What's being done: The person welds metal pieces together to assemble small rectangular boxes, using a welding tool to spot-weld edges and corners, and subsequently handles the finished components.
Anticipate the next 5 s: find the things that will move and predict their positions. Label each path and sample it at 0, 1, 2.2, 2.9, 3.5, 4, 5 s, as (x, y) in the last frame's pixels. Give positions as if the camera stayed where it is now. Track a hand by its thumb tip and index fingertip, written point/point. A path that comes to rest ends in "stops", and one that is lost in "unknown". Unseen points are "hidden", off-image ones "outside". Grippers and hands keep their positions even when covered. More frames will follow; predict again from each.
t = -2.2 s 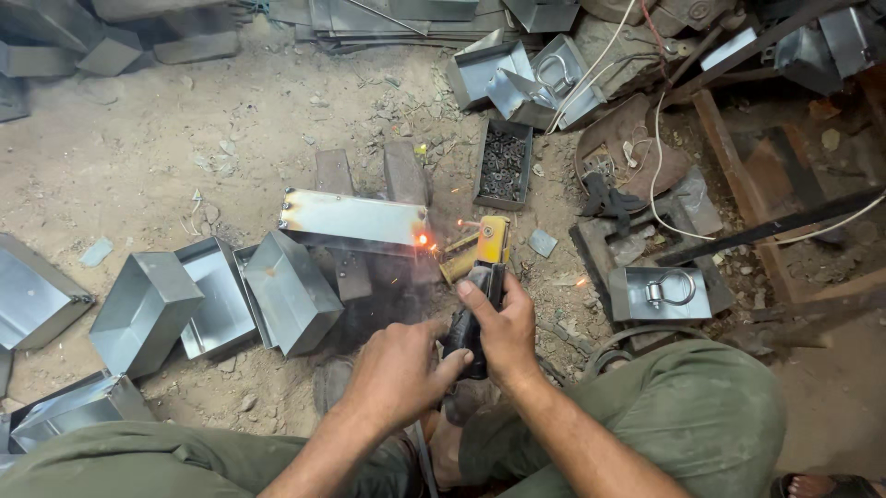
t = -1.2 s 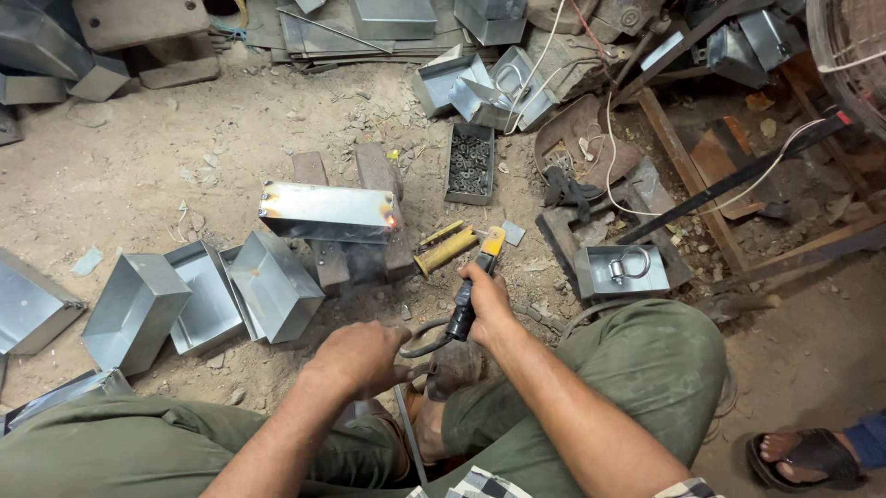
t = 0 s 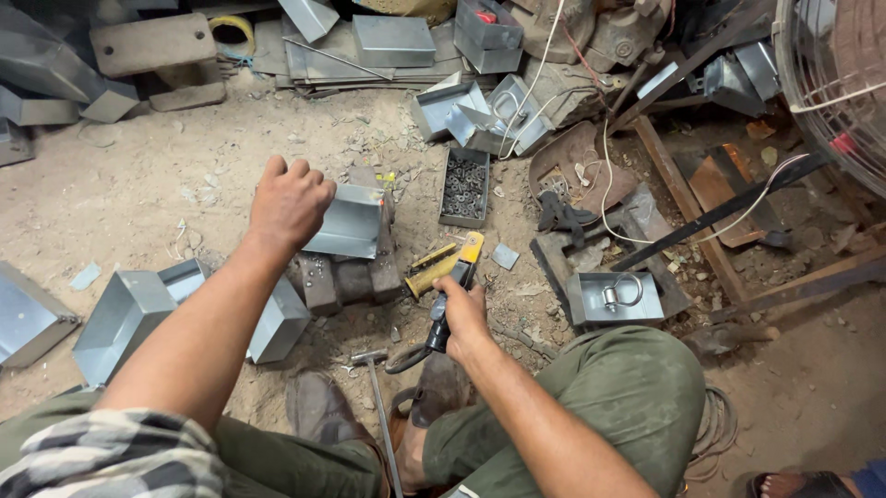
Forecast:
shallow rectangular sheet-metal box: (336, 221) (315, 204) stops
black and yellow welding electrode holder: (455, 290) (483, 296) (499, 336) stops
left hand: (315, 196)/(316, 199) (317, 246)/(317, 235) (351, 287)/(350, 274) (299, 224)/(298, 214) (311, 264)/(319, 231) (320, 259)/(328, 229) (321, 261)/(323, 231)
right hand: (436, 280)/(448, 284) (467, 292)/(481, 294) (459, 224)/(461, 192) (454, 307)/(448, 262) (454, 328)/(441, 283) (446, 333)/(434, 287) (449, 335)/(431, 290)

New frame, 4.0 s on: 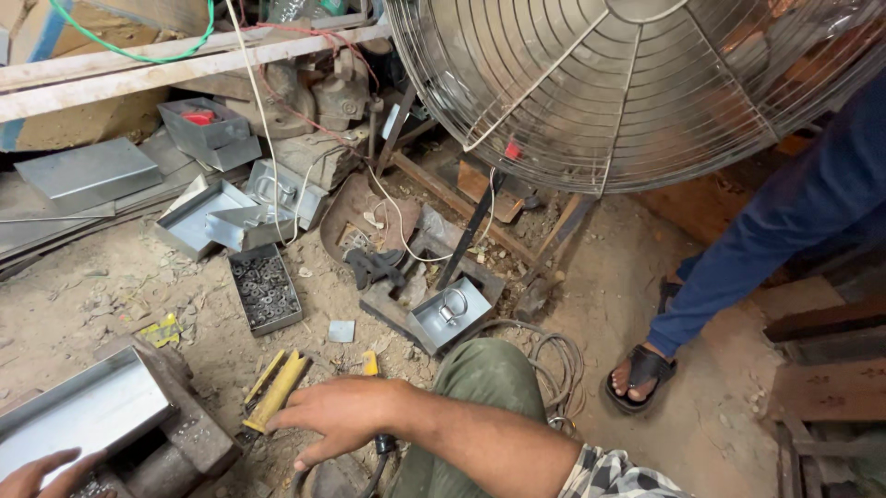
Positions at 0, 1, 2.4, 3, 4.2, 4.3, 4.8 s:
shallow rectangular sheet-metal box: (75, 422) (75, 422) (75, 422) (89, 441) (116, 458) (109, 466) (125, 454)
left hand: (125, 475)/(118, 434) (108, 495)/(90, 460) outside/(160, 474) (104, 477)/(108, 468) (87, 475)/(77, 465) (85, 475)/(72, 465) (103, 463)/(97, 450)
right hand: (305, 469)/(271, 428) (304, 474)/(264, 439) (304, 476)/(266, 434) (309, 471)/(270, 434) (320, 312)/(310, 266) (351, 283)/(289, 287) (337, 317)/(249, 336)

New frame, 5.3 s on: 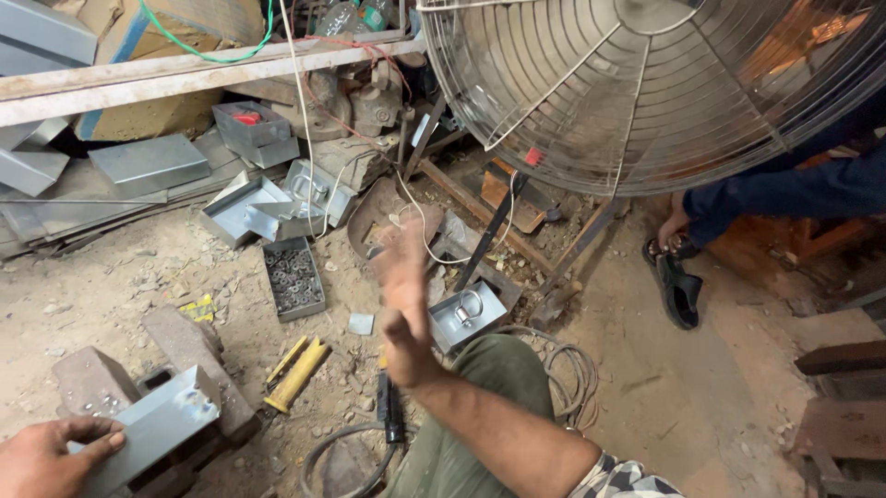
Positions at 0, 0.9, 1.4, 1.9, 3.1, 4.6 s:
left hand: (122, 439)/(118, 427) (123, 440)/(116, 432) (130, 437)/(122, 430) (125, 432)/(120, 425) (123, 433)/(118, 428) (133, 431)/(134, 420)
right hand: (396, 321)/(419, 223) (400, 266)/(351, 280) (411, 254)/(367, 265) (564, 244)/(462, 263) (313, 398)/(313, 267) (323, 473)/(281, 418)

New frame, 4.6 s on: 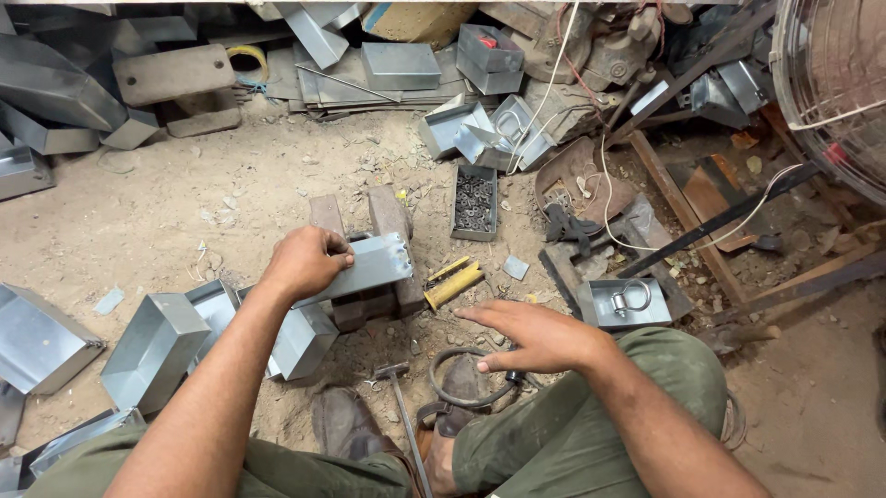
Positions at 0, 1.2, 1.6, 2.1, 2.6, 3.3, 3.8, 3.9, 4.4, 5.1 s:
shallow rectangular sheet-metal box: (354, 267) (363, 250) stops
left hand: (350, 261)/(350, 254) (432, 256)/(425, 262) (405, 281)/(397, 220) (403, 343)/(404, 331) (397, 296)/(384, 304) (383, 300)/(366, 294) (375, 297)/(353, 301) (375, 295)/(350, 300) (378, 292)/(358, 295) (370, 356)/(397, 328)
right hand: (482, 370)/(460, 308) (487, 266)/(479, 276) (451, 304)/(479, 225) (469, 368)/(448, 308) (466, 374)/(443, 315) (576, 228)/(569, 259) (786, 286)/(769, 188) (798, 325)/(828, 205) (760, 277)/(763, 179) (782, 317)/(684, 365)

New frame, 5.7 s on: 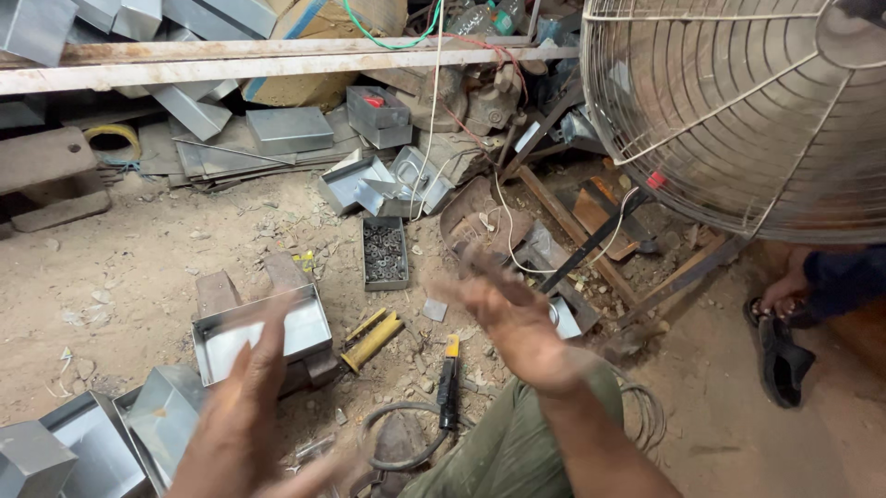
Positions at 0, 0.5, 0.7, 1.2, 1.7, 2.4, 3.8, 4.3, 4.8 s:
left hand: (330, 398)/(244, 320) (321, 371)/(248, 356) (322, 391)/(269, 406) (314, 396)/(279, 403) (318, 446)/(325, 388) (299, 456)/(302, 398) (290, 363)/(268, 309) (263, 376)/(259, 333) (277, 344)/(271, 330)
right hand: (563, 385)/(528, 289) (505, 418)/(565, 261) (516, 411)/(574, 261) (508, 401)/(578, 258) (465, 338)/(492, 230) (414, 402)/(383, 339) (599, 276)/(599, 220) (569, 225)/(524, 204) (529, 242)/(484, 241)

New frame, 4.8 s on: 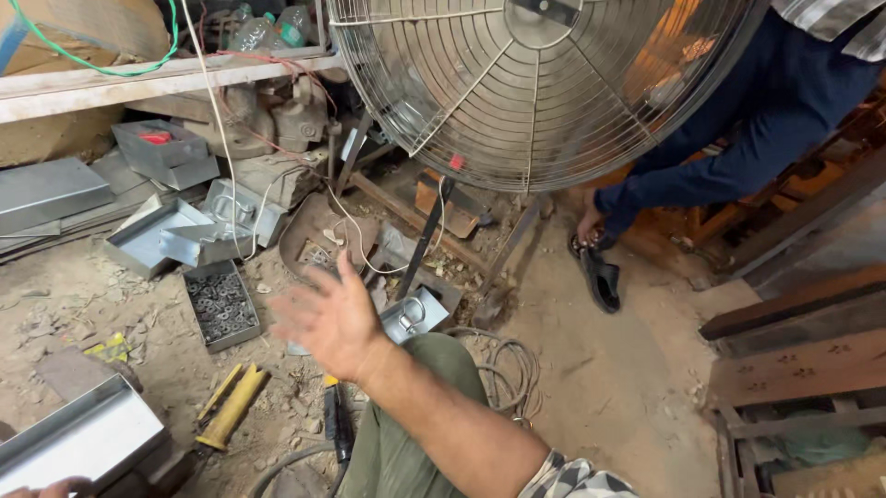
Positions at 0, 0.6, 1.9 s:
left hand: (111, 457)/(96, 444) outside/(93, 484) outside/(103, 482)
right hand: (361, 249)/(322, 259) (377, 227)/(327, 232) (252, 347)/(270, 252)

